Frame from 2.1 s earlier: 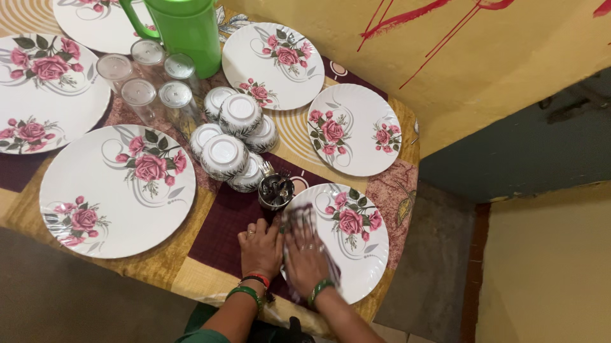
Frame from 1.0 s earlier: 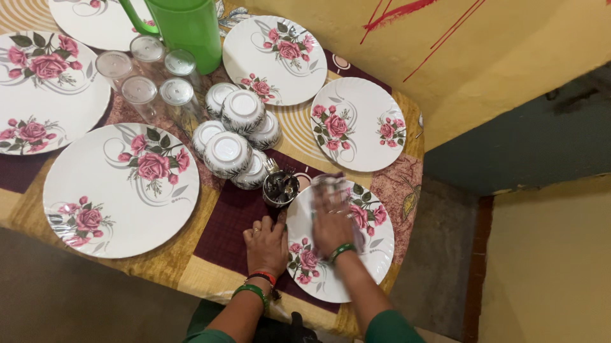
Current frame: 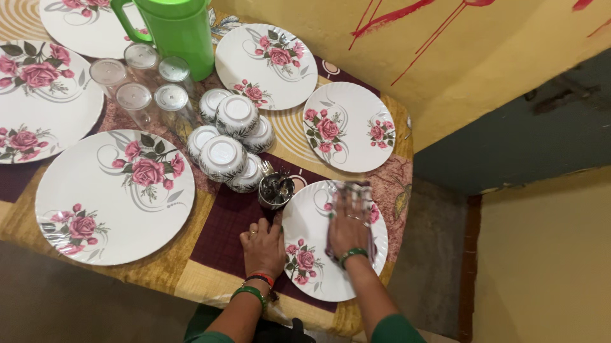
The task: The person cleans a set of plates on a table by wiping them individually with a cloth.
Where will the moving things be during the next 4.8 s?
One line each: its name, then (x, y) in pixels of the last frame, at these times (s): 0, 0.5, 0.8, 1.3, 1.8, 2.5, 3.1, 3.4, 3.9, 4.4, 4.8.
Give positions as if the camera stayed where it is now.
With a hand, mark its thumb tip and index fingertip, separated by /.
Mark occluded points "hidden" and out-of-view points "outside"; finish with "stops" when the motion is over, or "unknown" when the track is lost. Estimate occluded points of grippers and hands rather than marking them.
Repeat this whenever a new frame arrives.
small white plate with pink roses: (335, 241) (335, 241) (335, 241) (360, 228) (361, 233) (359, 245) (347, 242) (364, 242) (349, 249) (347, 238) (345, 252)
maroon and white checked cloth: (350, 217) (348, 282) (349, 282) (387, 272) (420, 221) (383, 238) (412, 224) (398, 225) (379, 243) (408, 221) (364, 253)
left hand: (282, 234)/(278, 213) (284, 235)/(281, 213) (290, 242)/(285, 217) (344, 268)/(353, 259) (378, 251)/(379, 239) (333, 283)/(339, 264) (368, 251)/(359, 233) (360, 280)/(368, 258) (328, 292)/(322, 277) (359, 264)/(356, 246) (317, 290)/(321, 275)
right hand: (332, 214)/(340, 187) (320, 307)/(336, 268) (337, 310)/(331, 277) (391, 291)/(374, 267) (386, 232)/(391, 213) (408, 210)/(398, 205) (385, 213)/(385, 221) (426, 188)/(409, 196) (407, 205)/(392, 208) (413, 190)/(396, 200) (391, 220)/(380, 222)

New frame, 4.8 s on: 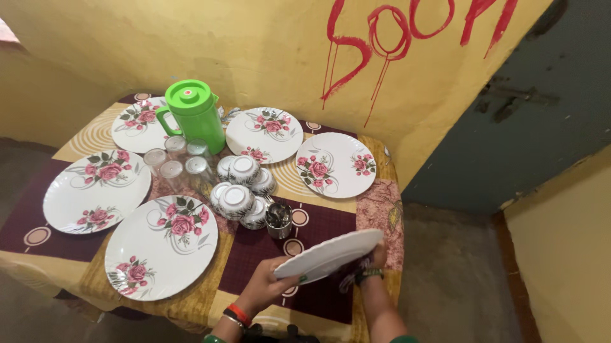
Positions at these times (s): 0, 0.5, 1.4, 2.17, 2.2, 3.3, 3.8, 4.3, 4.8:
small white plate with pink roses: (330, 256) (318, 259) (318, 254) (312, 247) (312, 247) (327, 254) (334, 249) (324, 246) (322, 243)
maroon and white checked cloth: (361, 267) (341, 224) (363, 236) (336, 257) (335, 259) (351, 220) (351, 257) (348, 218) (354, 236)
left hand: (300, 278)/(303, 268) (328, 255)/(324, 244) (318, 259)/(317, 247) (306, 228)/(308, 224) (303, 225)/(305, 225) (333, 221)/(339, 221) (319, 254)/(321, 252) (328, 247)/(328, 226) (322, 244)/(319, 230)
right hand: (377, 232)/(368, 235) (338, 200)/(335, 217) (374, 197)/(364, 210) (338, 234)/(349, 222) (334, 240)/(347, 226) (334, 234)/(349, 207) (365, 220)/(355, 221) (349, 190)/(346, 196) (374, 201)/(364, 199)

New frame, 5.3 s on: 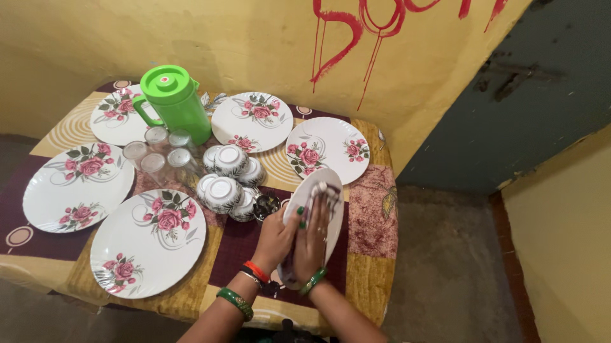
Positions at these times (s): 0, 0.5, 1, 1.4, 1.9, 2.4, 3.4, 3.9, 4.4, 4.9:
small white plate with pink roses: (311, 229) (316, 226) (336, 253) (324, 263) stops
maroon and white checked cloth: (315, 217) (342, 244) (412, 245) (384, 243) (324, 264) (306, 270) (334, 271) (298, 239) (328, 273) (299, 240)
left hand: (300, 211)/(301, 211) (306, 221)/(306, 219) (329, 287)/(338, 276) (309, 320)/(317, 297) (262, 264)/(250, 249) (261, 253)/(261, 252) (258, 253)/(259, 244) (257, 252)/(256, 238) stops
right hand: (304, 220)/(322, 198) (348, 223)/(351, 213) (425, 235)/(425, 230) (390, 227)/(390, 221) (332, 247)/(331, 228) (291, 286)/(289, 258) (320, 279)/(331, 251) (286, 247)/(282, 223) (317, 276)/(327, 251) (285, 249)/(283, 226)

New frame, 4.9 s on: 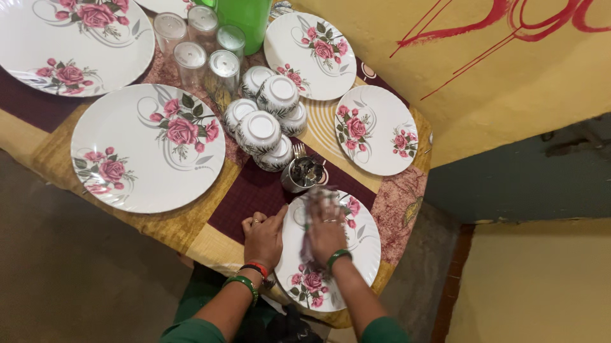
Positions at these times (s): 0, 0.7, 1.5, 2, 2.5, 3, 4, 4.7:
small white plate with pink roses: (327, 251) (327, 251) (327, 251) (327, 251) (327, 251) (327, 251) (327, 251) (374, 237)
maroon and white checked cloth: (322, 224) (302, 263) (339, 274) (327, 225) (330, 274) (329, 219) (337, 288) (440, 269)
left hand: (280, 226)/(287, 206) (282, 224)/(287, 206) (282, 224)/(288, 207) (282, 225)/(288, 206) (281, 226)/(287, 206) (282, 224)/(288, 207) (300, 253)/(291, 223) (382, 276)/(394, 259)
right hand: (305, 227)/(310, 201) (287, 268)/(295, 238) (330, 268)/(347, 245) (311, 226)/(317, 195) (314, 273)/(333, 247) (316, 218)/(324, 193) (328, 316)/(326, 291) (428, 278)/(432, 261)

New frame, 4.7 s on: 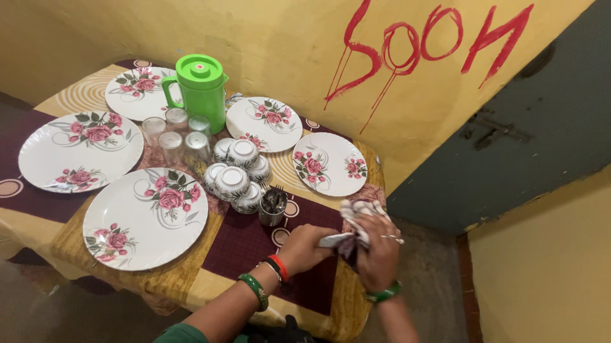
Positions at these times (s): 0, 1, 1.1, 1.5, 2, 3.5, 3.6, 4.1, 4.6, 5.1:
small white plate with pink roses: (339, 240) (315, 248) (315, 249) (311, 248) (316, 251) (319, 251) (312, 252) (317, 246) (315, 242) (310, 245)
maroon and white checked cloth: (363, 225) (355, 242) (353, 242) (343, 223) (352, 246) (363, 241) (352, 232) (353, 240) (314, 232) (329, 267)
left hand: (333, 251)/(338, 236) (284, 269)/(288, 265) (284, 272)/(288, 265) (325, 245)/(328, 230) (298, 265)/(301, 255) (309, 260)/(314, 247) (318, 252)/(323, 238) (319, 242)/(325, 228) (300, 207)/(301, 223) (311, 224)/(310, 222)
right hand: (359, 236)/(354, 220) (357, 211)/(347, 220) (358, 217)/(350, 225) (348, 193)/(341, 203) (357, 213)/(347, 219) (382, 210)/(370, 213) (359, 198)/(351, 207) (369, 208)/(361, 211) (307, 237)/(321, 213) (337, 243)/(342, 231)

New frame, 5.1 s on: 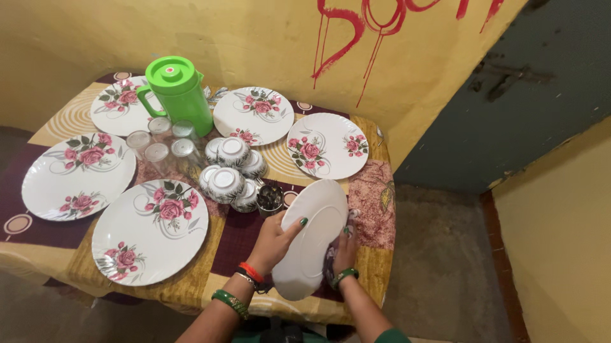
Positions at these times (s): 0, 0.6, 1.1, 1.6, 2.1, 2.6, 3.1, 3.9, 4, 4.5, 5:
small white plate with pink roses: (310, 239) (336, 259) (317, 267) stops
maroon and white checked cloth: (337, 255) (418, 256) (357, 266) (323, 259) (287, 259) (336, 234) (300, 275) (346, 246) (347, 257) (333, 277) (327, 278)
left hand: (304, 220)/(305, 217) (335, 297)/(352, 286) (304, 321)/(316, 291) (266, 245)/(263, 243) (267, 241)/(266, 243) (266, 243)/(265, 243) (266, 243)/(267, 246) (269, 245)/(266, 245) stops
right hand: (341, 230)/(346, 217) (449, 253)/(430, 241) (357, 248)/(359, 245) (302, 270)/(307, 240) (280, 275)/(272, 247) (325, 242)/(323, 221) (290, 293)/(295, 260) (332, 250)/(340, 226) (333, 261)/(344, 237) (311, 281)/(337, 249) (304, 291)/(330, 249)

